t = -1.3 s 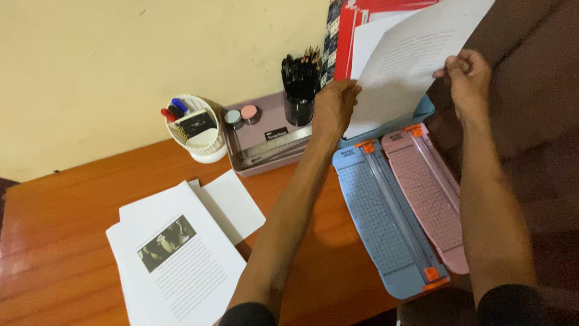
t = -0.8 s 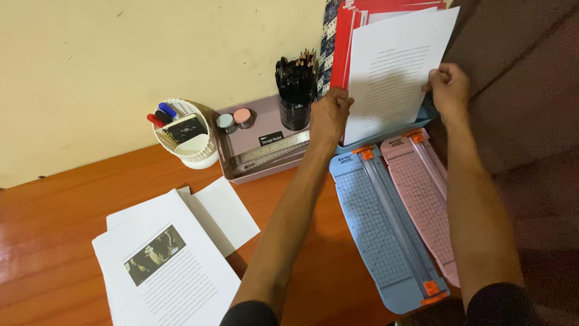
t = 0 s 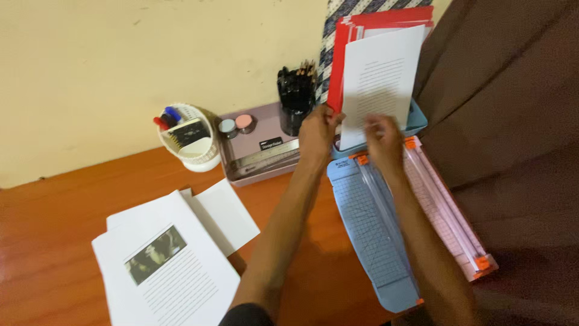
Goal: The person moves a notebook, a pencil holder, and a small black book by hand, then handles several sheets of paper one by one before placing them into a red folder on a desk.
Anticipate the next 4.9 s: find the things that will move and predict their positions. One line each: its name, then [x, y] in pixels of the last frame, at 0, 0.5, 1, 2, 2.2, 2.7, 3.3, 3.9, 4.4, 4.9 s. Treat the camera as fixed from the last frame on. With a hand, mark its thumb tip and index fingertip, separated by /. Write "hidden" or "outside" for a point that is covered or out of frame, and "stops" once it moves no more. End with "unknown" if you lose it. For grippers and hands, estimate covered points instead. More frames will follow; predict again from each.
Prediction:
white sheet with printed text: [378, 86] [374, 97] stops
white sheet with text and dark photo: [167, 270] [162, 284] [170, 298] [188, 297] [187, 304] [201, 283] [169, 308] [134, 301] [55, 322] [90, 309]
loose stack of white printed papers: [156, 261] [156, 261] [158, 275] [167, 272] [172, 268] stops
left hand: [340, 115]/[331, 117] [204, 265]/[185, 244] [214, 276]/[193, 254] [217, 267]/[198, 243] [215, 270]/[196, 245] [207, 275]/[183, 250] [250, 303]/[228, 261] [127, 280]/[150, 273] [67, 287]/[105, 274] [145, 325]/[157, 231]
right hand: [367, 124]/[369, 117] [223, 274]/[227, 242] [233, 239]/[241, 237] [229, 260]/[228, 230] [252, 246]/[257, 219] [260, 234]/[261, 213] [247, 222]/[244, 213] [236, 212]/[237, 188] [258, 231]/[258, 225] [219, 266]/[219, 224]

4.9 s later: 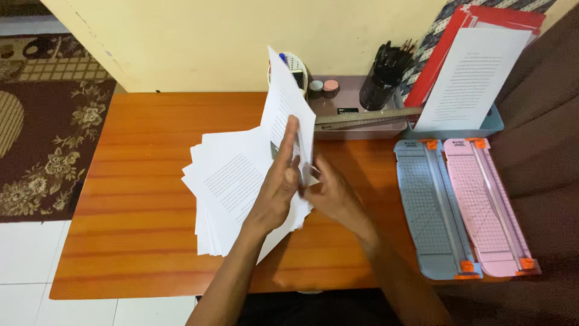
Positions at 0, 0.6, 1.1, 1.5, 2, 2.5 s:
white sheet with text and dark photo: [289, 122] [336, 147] [406, 107] [493, 69] [499, 72] [476, 81]
left hand: [287, 169]/[289, 121] [294, 139]/[299, 137] [363, 112]/[356, 112] [444, 69]/[437, 64] [454, 72]/[443, 74] [434, 87]/[436, 63]
right hand: [299, 184]/[304, 152] [372, 152]/[364, 142] [441, 113]/[440, 112] [539, 66]/[534, 65] [533, 73]/[532, 71] [497, 99]/[521, 87]

